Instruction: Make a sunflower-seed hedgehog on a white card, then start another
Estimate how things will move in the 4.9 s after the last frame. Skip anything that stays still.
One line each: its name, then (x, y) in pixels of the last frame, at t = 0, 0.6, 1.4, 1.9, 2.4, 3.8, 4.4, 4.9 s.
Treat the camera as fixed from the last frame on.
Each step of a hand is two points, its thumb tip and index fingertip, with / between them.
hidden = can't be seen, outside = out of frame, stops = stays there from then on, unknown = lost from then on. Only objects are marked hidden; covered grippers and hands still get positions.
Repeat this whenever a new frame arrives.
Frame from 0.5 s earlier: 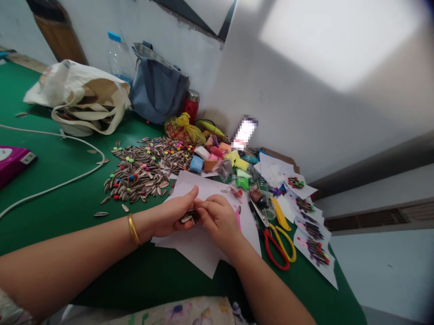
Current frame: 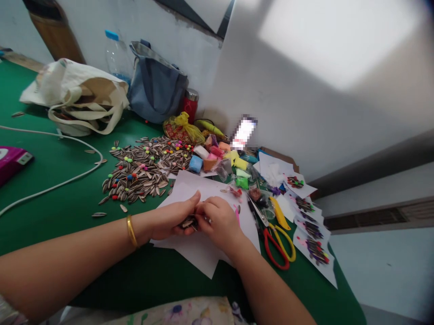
left hand: (205, 192)/(204, 220) (205, 193)/(205, 216) (201, 204)/(198, 211) (192, 214)/(199, 215) (194, 216)/(199, 217) (198, 184)/(204, 212) (207, 196)/(204, 218) (205, 202)/(205, 207)
right hand: (198, 215)/(198, 216) (207, 206)/(205, 210) (210, 210)/(211, 214) (208, 211)/(211, 216) (207, 211)/(210, 215) (201, 212)/(195, 203) (206, 208)/(204, 212) (210, 203)/(208, 203)

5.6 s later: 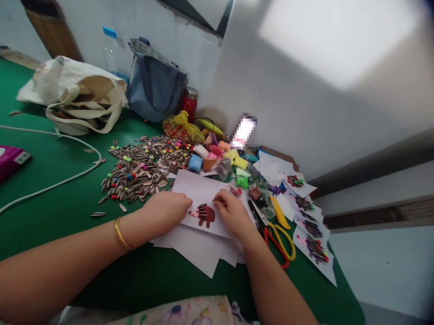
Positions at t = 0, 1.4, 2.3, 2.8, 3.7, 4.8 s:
white card with brown clay hedgehog: (205, 215) (204, 216) (204, 216) (204, 216) (204, 230) (204, 230)
handful of sunflower seeds: hidden hidden hidden hidden (189, 207) (188, 217)
left hand: (183, 206)/(185, 209) (195, 205)/(206, 202) (195, 204)/(205, 202) (195, 205)/(205, 203) (197, 181)/(207, 199) (204, 189)/(202, 215)
right hand: (218, 201)/(213, 201) (214, 207)/(211, 210) (214, 208)/(210, 208) (213, 207)/(208, 208) (210, 205)/(206, 205) (200, 212)/(195, 208)

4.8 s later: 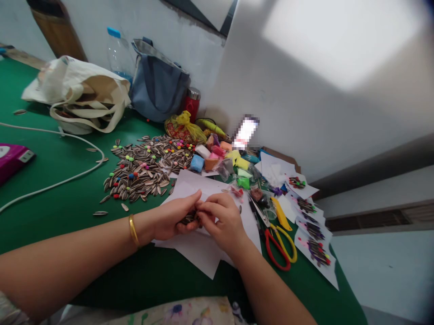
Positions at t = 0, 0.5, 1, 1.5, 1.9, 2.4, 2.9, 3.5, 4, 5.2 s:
white card with brown clay hedgehog: (203, 230) (203, 230) (207, 216) (206, 217) (205, 217) (205, 217) (205, 217) (206, 216) (206, 212) (207, 212)
handful of sunflower seeds: (189, 218) (189, 222) hidden hidden hidden hidden hidden hidden hidden (167, 179)
striped sunflower seed: hidden (207, 204) (219, 210) (212, 209) (210, 210) (209, 210) (208, 211) (210, 209) (207, 205) hidden
left hand: (205, 189)/(203, 215) (211, 198)/(207, 222) (197, 214)/(201, 200) (193, 214)/(196, 198) (190, 219)/(197, 201) (190, 219)/(198, 202) (191, 219)/(197, 202) (191, 219)/(197, 202) (192, 205)/(193, 196) (174, 167)/(175, 166)
right hand: (202, 212)/(197, 208) (212, 207)/(209, 206) (223, 213)/(218, 211) (218, 212)/(213, 213) (214, 211)/(210, 212) (212, 211)/(210, 213) (212, 211)/(209, 213) (213, 212)/(210, 208) (227, 209)/(223, 210) (226, 207)/(224, 209)

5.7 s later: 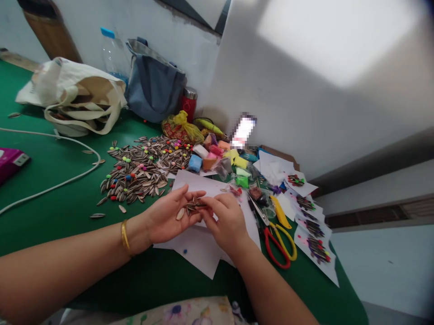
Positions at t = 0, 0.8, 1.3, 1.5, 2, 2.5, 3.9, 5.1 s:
white card with brown clay hedgehog: (202, 223) (202, 223) (202, 223) (202, 223) (205, 211) (204, 211) stops
left hand: (189, 186)/(203, 192) (197, 193)/(206, 201) (207, 209)/(205, 210) (207, 209)/(203, 210) (193, 200)/(197, 201) (194, 205)/(202, 204) (197, 211)/(206, 211) (197, 210)/(206, 209)
right hand: (204, 209)/(201, 202) (209, 207)/(204, 210) (206, 210)/(205, 216) (209, 207)/(208, 212) (214, 206)/(213, 209) stops

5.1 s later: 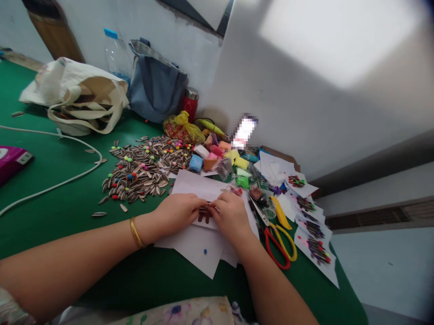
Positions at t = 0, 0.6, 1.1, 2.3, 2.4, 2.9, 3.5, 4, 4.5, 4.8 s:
handful of sunflower seeds: hidden (189, 201) (187, 211) (191, 223) (191, 224) (192, 220) hidden hidden hidden hidden
striped sunflower seed: hidden hidden hidden (203, 201) (204, 201) (208, 203) (205, 209) (208, 212) stops
left hand: (198, 209)/(207, 208) (189, 182)/(201, 188) (193, 185)/(212, 196) (203, 197)/(212, 210) (204, 199)/(213, 208) (209, 210)/(207, 214) (204, 211)/(201, 219) (203, 211)/(201, 215) (191, 217)/(189, 211) (192, 216)/(189, 211)
right hand: (211, 207)/(211, 209) (212, 203)/(208, 202) (197, 212)/(197, 208) (203, 212)/(202, 215) (205, 211)/(203, 214) (214, 203)/(214, 210) (210, 209)/(209, 210) (214, 210)/(213, 217) stops

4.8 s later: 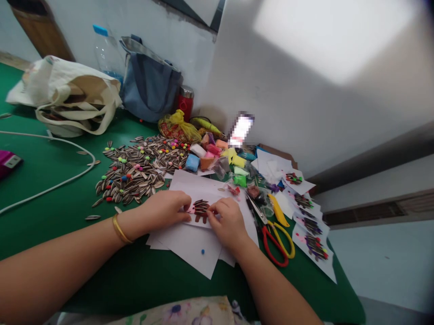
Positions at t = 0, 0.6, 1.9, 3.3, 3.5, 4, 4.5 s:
small bunch of sunflower seeds: hidden hidden hidden hidden hidden (159, 166) (176, 191)
left hand: (189, 217)/(186, 212) (193, 216)/(195, 211) (196, 222)/(203, 214) (168, 171)/(164, 169) (170, 177)/(162, 170) (162, 165)/(158, 167) (185, 175)/(183, 186)

